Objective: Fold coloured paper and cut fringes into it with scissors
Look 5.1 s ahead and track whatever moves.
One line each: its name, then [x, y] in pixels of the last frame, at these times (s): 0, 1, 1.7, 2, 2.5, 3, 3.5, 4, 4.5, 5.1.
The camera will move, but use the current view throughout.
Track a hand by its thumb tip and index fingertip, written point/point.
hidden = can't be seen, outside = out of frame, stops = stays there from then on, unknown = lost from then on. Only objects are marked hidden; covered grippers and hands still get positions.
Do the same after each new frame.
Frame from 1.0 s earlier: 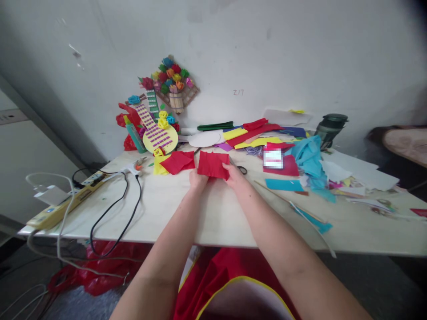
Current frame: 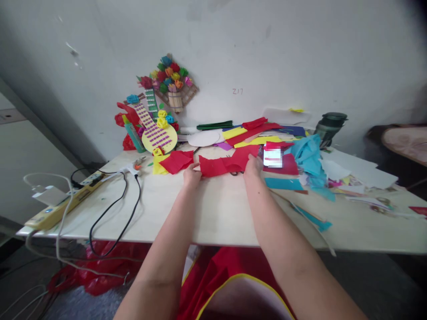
red crepe paper strip: [228, 164] [222, 163] [220, 162] [220, 163] [222, 158] [220, 162] [215, 166] stops
left hand: [203, 173]/[200, 165] [203, 171]/[203, 170] [204, 172]/[204, 160] [205, 170]/[205, 160] [208, 168]/[209, 155] [201, 158]/[209, 162] [206, 162]/[206, 165] [205, 163]/[202, 165] [204, 164]/[196, 155] [199, 168]/[202, 158]
right hand: [247, 155]/[249, 149] [236, 157]/[236, 153] [235, 159]/[235, 154] [236, 159]/[236, 153] [244, 155]/[243, 150] [231, 157]/[230, 155] [222, 163]/[222, 160] [219, 166]/[221, 166] stops

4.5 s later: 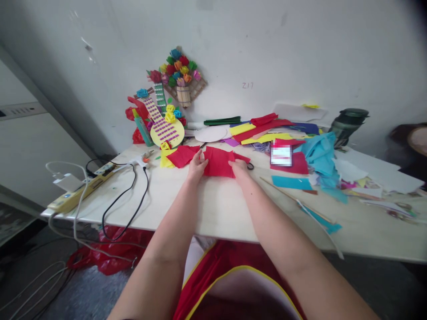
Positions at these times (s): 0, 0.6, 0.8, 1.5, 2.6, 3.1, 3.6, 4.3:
left hand: [210, 159]/[202, 150] [205, 163]/[208, 153] [206, 162]/[209, 159] [203, 165]/[203, 162] stops
right hand: [228, 161]/[229, 163] [227, 163]/[228, 163] [226, 162]/[229, 164] [239, 164]/[237, 161] [239, 174]/[235, 174] [251, 159]/[249, 158] [231, 158]/[229, 159] [226, 159]/[226, 162]

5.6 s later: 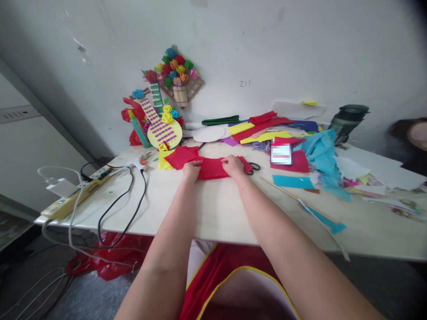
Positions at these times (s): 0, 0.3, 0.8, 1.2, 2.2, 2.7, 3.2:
left hand: [200, 168]/[202, 162] [201, 168]/[200, 160] [199, 169]/[199, 161] [200, 169]/[199, 162] [199, 169]/[192, 162] [198, 168]/[195, 162] unknown
right hand: [225, 163]/[221, 162] [225, 164]/[221, 162] [223, 165]/[221, 163] [223, 165]/[220, 165] [217, 168]/[215, 165] [212, 170]/[212, 164] [212, 170]/[212, 165]

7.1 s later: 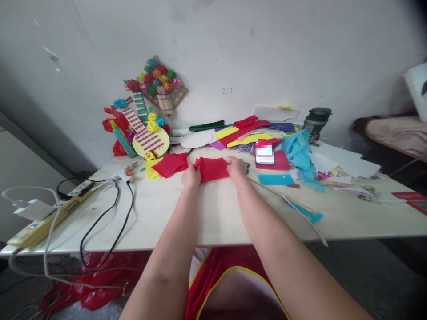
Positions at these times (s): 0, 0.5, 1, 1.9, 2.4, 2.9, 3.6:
red crepe paper strip: [213, 169] [213, 169] [209, 168] [209, 169] [210, 168] [209, 167] [205, 165]
black-handled scissors: [248, 166] [248, 166] [248, 166] [248, 166] [248, 166] [248, 166] [230, 167]
right hand: [231, 165]/[228, 157] [233, 162]/[230, 158] [235, 165]/[237, 162] [202, 178]/[200, 170] [202, 178]/[199, 170] [202, 176]/[201, 170] [237, 167]/[238, 163]

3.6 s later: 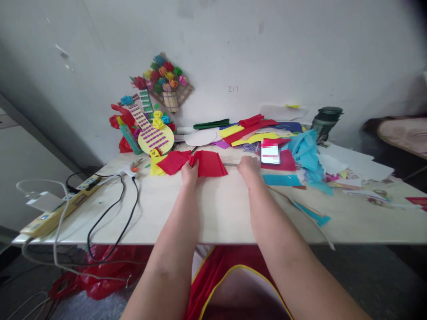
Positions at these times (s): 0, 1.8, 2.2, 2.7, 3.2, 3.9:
red crepe paper strip: [209, 164] [194, 155] stops
black-handled scissors: [235, 165] [212, 173] [213, 179] [208, 177] [204, 176] [202, 176]
left hand: [197, 161]/[196, 163] [183, 157]/[183, 160] stops
right hand: [241, 166]/[242, 162] [220, 174]/[217, 175] [219, 175]/[220, 181] [211, 172]/[210, 178] [206, 170]/[207, 177] [204, 168]/[206, 176]

